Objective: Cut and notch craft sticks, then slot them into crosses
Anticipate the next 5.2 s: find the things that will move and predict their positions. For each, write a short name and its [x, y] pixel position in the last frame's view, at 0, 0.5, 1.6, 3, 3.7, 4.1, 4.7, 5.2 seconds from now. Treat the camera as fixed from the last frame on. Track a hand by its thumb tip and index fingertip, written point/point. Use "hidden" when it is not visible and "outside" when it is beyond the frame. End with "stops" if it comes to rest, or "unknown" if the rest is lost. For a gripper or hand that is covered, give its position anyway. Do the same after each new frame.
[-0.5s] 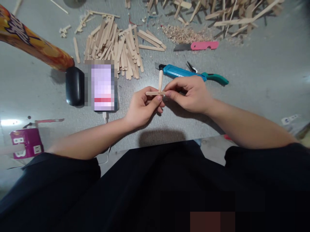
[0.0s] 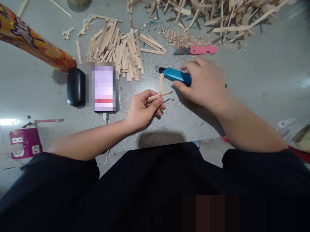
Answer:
wooden craft stick cross: [160, 94] [157, 91] [159, 93] [153, 88] [157, 95] [158, 95] [159, 95] [159, 98]
blue utility knife: [180, 77] [181, 69] [171, 79] [193, 60] [187, 71] [179, 70] [180, 69] [177, 71]
left hand: [170, 97]/[160, 101] [165, 92]/[159, 100] [167, 96]/[160, 102] [161, 90]/[154, 99] [168, 99]/[161, 106] [168, 97]/[163, 105] [169, 99]/[163, 106] [171, 104]/[161, 110]
right hand: [173, 84]/[180, 74] [181, 78]/[174, 74] [160, 96]/[167, 95] [165, 92]/[174, 86] [160, 99]/[170, 97] [159, 97]/[168, 93] [161, 94]/[169, 93] [159, 99]/[167, 96]

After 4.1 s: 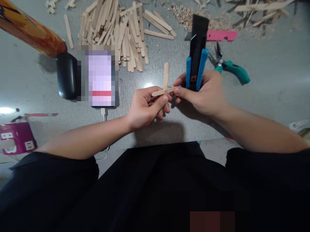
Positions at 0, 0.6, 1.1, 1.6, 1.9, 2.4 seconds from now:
blue utility knife: [196, 60] [199, 57] [196, 61] [200, 60] [200, 60] [237, 50]
left hand: [179, 94]/[169, 102] [180, 97]/[170, 103] [182, 102]/[167, 107] [182, 101]/[168, 108] [181, 98]/[169, 105] [177, 94]/[166, 102]
right hand: [166, 93]/[176, 87] [170, 89]/[177, 88] [167, 95]/[175, 91] [165, 96]/[175, 93] [166, 93]/[174, 91] [176, 88]/[199, 83]

